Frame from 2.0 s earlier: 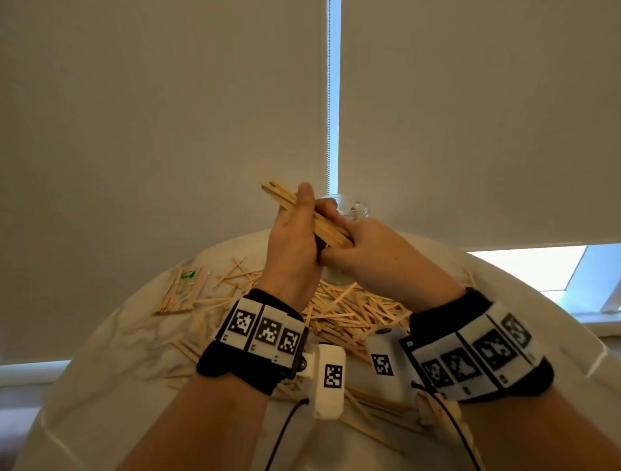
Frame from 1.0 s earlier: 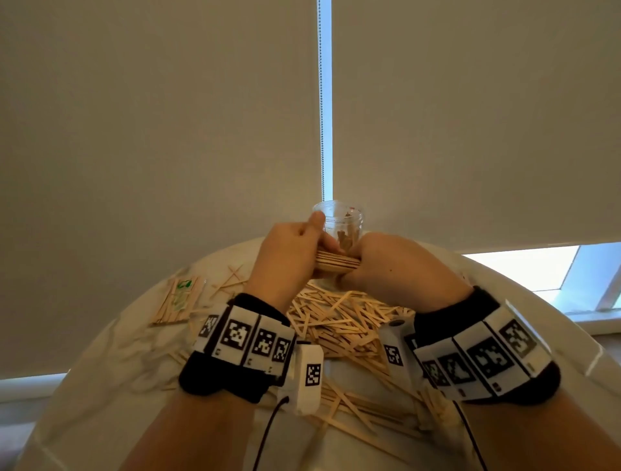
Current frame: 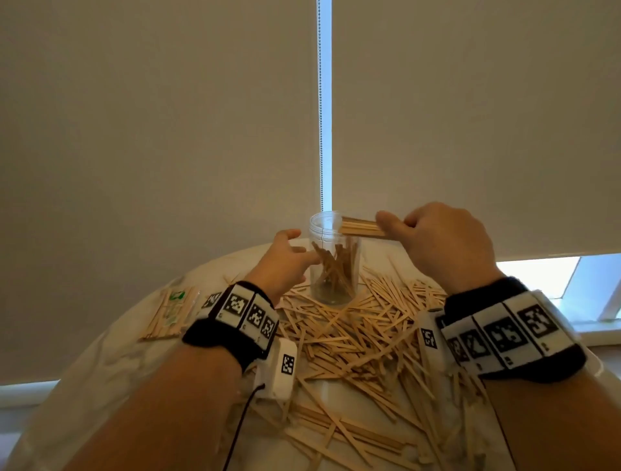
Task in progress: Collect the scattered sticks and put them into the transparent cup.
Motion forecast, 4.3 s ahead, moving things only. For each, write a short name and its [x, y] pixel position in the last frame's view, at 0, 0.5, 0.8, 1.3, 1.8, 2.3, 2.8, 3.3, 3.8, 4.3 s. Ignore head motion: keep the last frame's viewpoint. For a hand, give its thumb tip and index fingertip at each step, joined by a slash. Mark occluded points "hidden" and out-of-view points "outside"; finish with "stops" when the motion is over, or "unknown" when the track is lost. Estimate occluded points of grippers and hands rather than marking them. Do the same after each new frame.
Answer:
bundle of wooden sticks: [374, 229] [341, 252] [345, 260] [343, 260] hidden hidden hidden hidden hidden hidden
left hand: [324, 253]/[301, 232] [341, 257]/[314, 218] [340, 253]/[313, 215] [345, 248]/[303, 214] [236, 355]/[212, 350] [251, 439]/[242, 411] [285, 450]/[294, 407] [289, 455]/[308, 422] [282, 433]/[300, 404] [284, 339]/[276, 352]
right hand: [377, 212]/[403, 251] [331, 234]/[338, 221] [346, 233]/[348, 222] [330, 205]/[336, 207] [402, 362]/[432, 375] [426, 469]/outside outside/[377, 469] [378, 470]/[394, 465] outside [410, 402]/[408, 400]

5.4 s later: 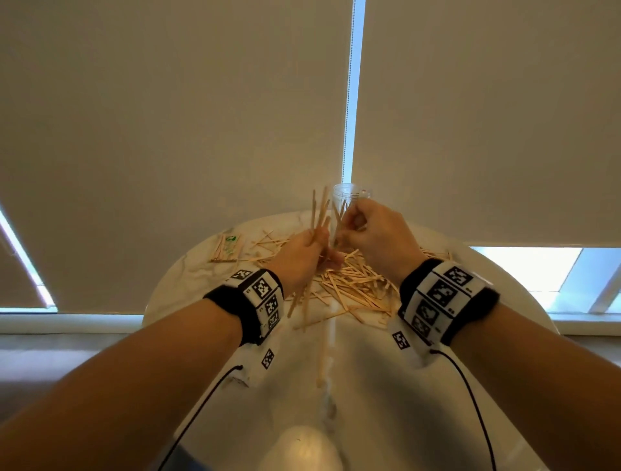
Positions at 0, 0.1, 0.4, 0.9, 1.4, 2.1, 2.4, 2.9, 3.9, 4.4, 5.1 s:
bundle of wooden sticks: [314, 243] [319, 242] [273, 250] [272, 312] [270, 280] [306, 314] [284, 260] [307, 257] [330, 255] [359, 182] [351, 214]
left hand: [326, 228]/[334, 243] [332, 226]/[337, 244] [300, 256]/[279, 268] [275, 333]/[263, 335] [282, 260]/[293, 262] [336, 274]/[339, 279] [280, 230]/[281, 233] [311, 237]/[322, 248] [322, 230]/[322, 253] [322, 188]/[325, 196] [350, 219]/[337, 195]
right hand: [340, 232]/[343, 224] [337, 216]/[340, 207] [313, 327]/[329, 315] [322, 328]/[331, 326] [320, 277]/[321, 277] [296, 248]/[301, 272] [300, 303]/[304, 293] [306, 275]/[316, 297] [325, 260]/[344, 260] [361, 176]/[365, 182] [344, 192]/[349, 194]

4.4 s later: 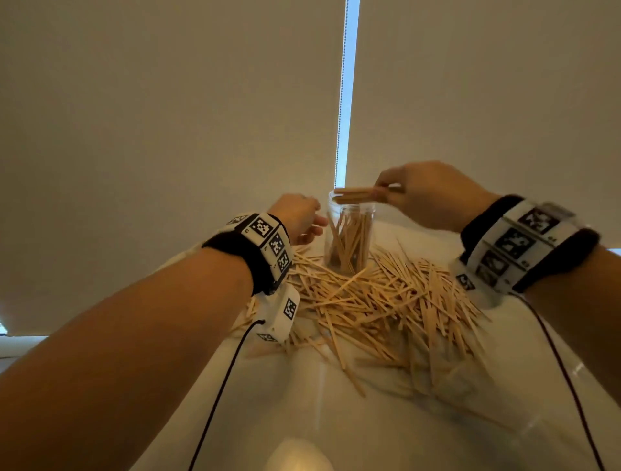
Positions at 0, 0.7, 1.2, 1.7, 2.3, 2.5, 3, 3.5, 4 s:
bundle of wooden sticks: [367, 195] [351, 227] [351, 231] hidden hidden hidden hidden hidden hidden
bundle of wooden sticks: hidden hidden hidden hidden hidden hidden hidden [382, 314] [361, 286]
left hand: [316, 199]/[318, 209] [349, 234]/[333, 203] [351, 233]/[337, 216] [254, 293]/[226, 287] [300, 298]/[255, 285] [293, 312]/[253, 278] [278, 317]/[267, 322] [272, 305]/[270, 312] [319, 232]/[303, 278]
right hand: [370, 187]/[373, 193] [342, 200]/[347, 202] [340, 199]/[343, 202] [366, 261]/[396, 277] [330, 324]/[362, 318] [349, 330]/[370, 314] [366, 332]/[377, 319] [388, 321]/[397, 340] [354, 311]/[357, 307]

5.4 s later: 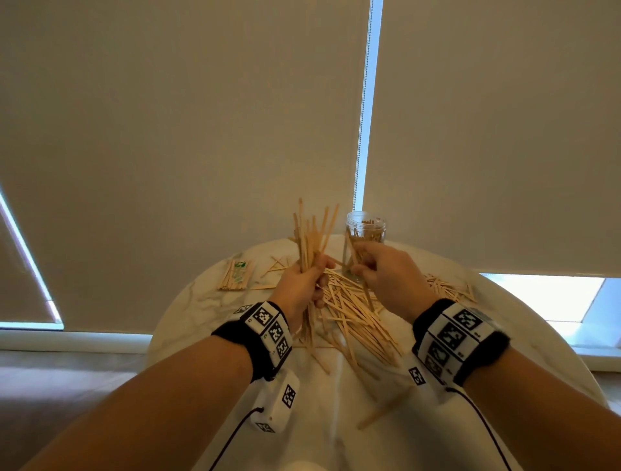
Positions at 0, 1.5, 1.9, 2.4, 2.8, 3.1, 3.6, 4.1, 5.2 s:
bundle of wooden sticks: [311, 267] [265, 238] [331, 278] [341, 276] [362, 280] [329, 268] [331, 264] [346, 286] [362, 287]
left hand: [325, 255]/[335, 268] [273, 218]/[278, 228] [343, 258]/[358, 272] [363, 266]/[356, 285] [389, 281]/[374, 298] [344, 240]/[345, 259] [342, 249]/[361, 268] [336, 251]/[346, 262] [357, 259]/[349, 280]
right hand: [352, 263]/[349, 252] [342, 332]/[350, 341] [349, 261]/[337, 275] [359, 221]/[350, 233] [353, 227]/[348, 253] [358, 228]/[351, 245] [334, 293]/[336, 305] [350, 303]/[357, 311] [366, 296]/[375, 299]

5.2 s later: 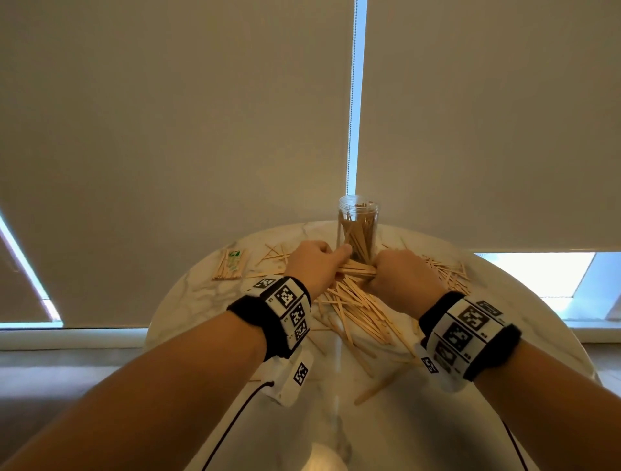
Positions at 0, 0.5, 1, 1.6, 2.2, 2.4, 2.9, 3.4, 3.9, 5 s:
bundle of wooden sticks: [355, 269] [352, 264] [351, 261] [369, 205] [359, 223] [360, 228] [359, 230] hidden hidden hidden
left hand: [349, 242]/[342, 263] [337, 244]/[336, 261] [332, 233]/[336, 254] [331, 204]/[339, 212] [373, 224]/[351, 210] [367, 225]/[347, 206] [365, 225]/[344, 206] [343, 256]/[332, 255] [302, 388]/[297, 373] [351, 291]/[350, 316]
right hand: [359, 278]/[368, 280] [358, 264]/[369, 259] [346, 263]/[365, 267] [371, 198]/[393, 224] [348, 203]/[361, 202] [356, 213]/[362, 212] [351, 204]/[348, 209] [364, 213]/[368, 217] [378, 380]/[375, 377] [360, 322]/[368, 331]

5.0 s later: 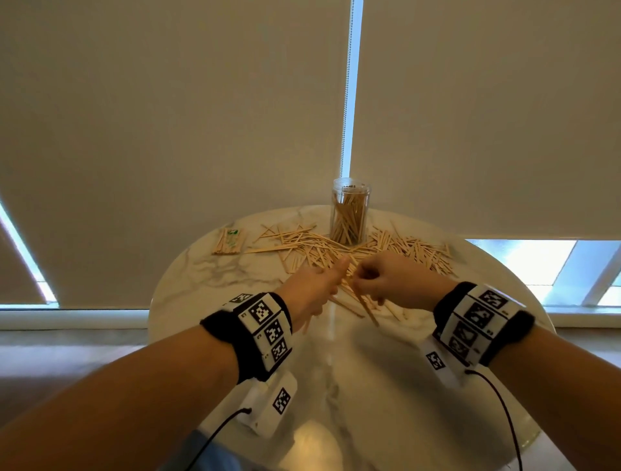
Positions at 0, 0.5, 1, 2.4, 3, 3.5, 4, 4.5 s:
bundle of wooden sticks: hidden hidden hidden [371, 263] [334, 239] [302, 226] [280, 215] [297, 217]
left hand: [342, 257]/[341, 280] [285, 263]/[270, 274] [292, 284]/[277, 279] [304, 256]/[303, 262] [347, 206]/[342, 238] [306, 206]/[309, 214] [285, 190]/[288, 196] [304, 195]/[309, 202]
right hand: [349, 283]/[356, 292] [408, 340]/[408, 341] [369, 268]/[381, 275] [367, 274]/[370, 275] [332, 261]/[329, 254] [322, 270]/[316, 257] [345, 281]/[340, 279] [319, 242]/[323, 246]

